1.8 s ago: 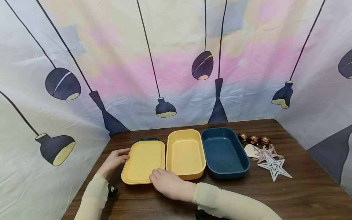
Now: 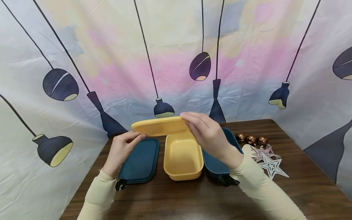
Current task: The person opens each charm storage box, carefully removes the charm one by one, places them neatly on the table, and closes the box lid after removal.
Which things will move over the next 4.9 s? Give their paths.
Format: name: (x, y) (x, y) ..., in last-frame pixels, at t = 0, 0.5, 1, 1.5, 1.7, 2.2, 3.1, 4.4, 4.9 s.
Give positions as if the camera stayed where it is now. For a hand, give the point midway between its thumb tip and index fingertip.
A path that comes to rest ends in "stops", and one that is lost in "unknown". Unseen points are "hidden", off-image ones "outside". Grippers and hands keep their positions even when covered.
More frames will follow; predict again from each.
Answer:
yellow box lid: (161, 126) (178, 132) (182, 145) (183, 147) (183, 148) (184, 151) (178, 152) stops
left hand: (140, 137) (151, 141) (158, 149) (160, 150) (161, 150) (163, 153) (158, 153) (149, 147) (119, 142)
right hand: (179, 120) (192, 106) (188, 115) (185, 120) (185, 122) (187, 131) (186, 133) (172, 131) (143, 156)

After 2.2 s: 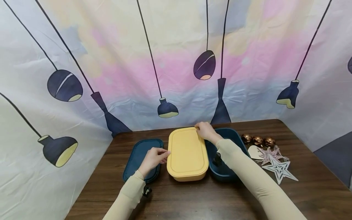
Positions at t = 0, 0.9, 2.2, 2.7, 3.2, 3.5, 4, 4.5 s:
dark teal box lid: (143, 159) (143, 159) (143, 159) (143, 159) (143, 159) (138, 167) (142, 168) (142, 171)
left hand: (166, 154) (162, 154) (152, 147) (123, 143) (119, 150) (121, 154) (123, 158) (121, 160)
right hand: (192, 131) (190, 133) (176, 132) (146, 157) (142, 183) (142, 188) stops

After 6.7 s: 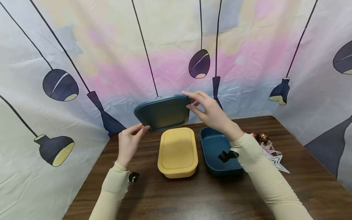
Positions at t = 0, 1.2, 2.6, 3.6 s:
dark teal box lid: (163, 113) (214, 119) (223, 145) (222, 147)
left hand: (142, 126) (190, 124) (204, 149) (205, 154)
right hand: (181, 101) (222, 97) (229, 131) (229, 133)

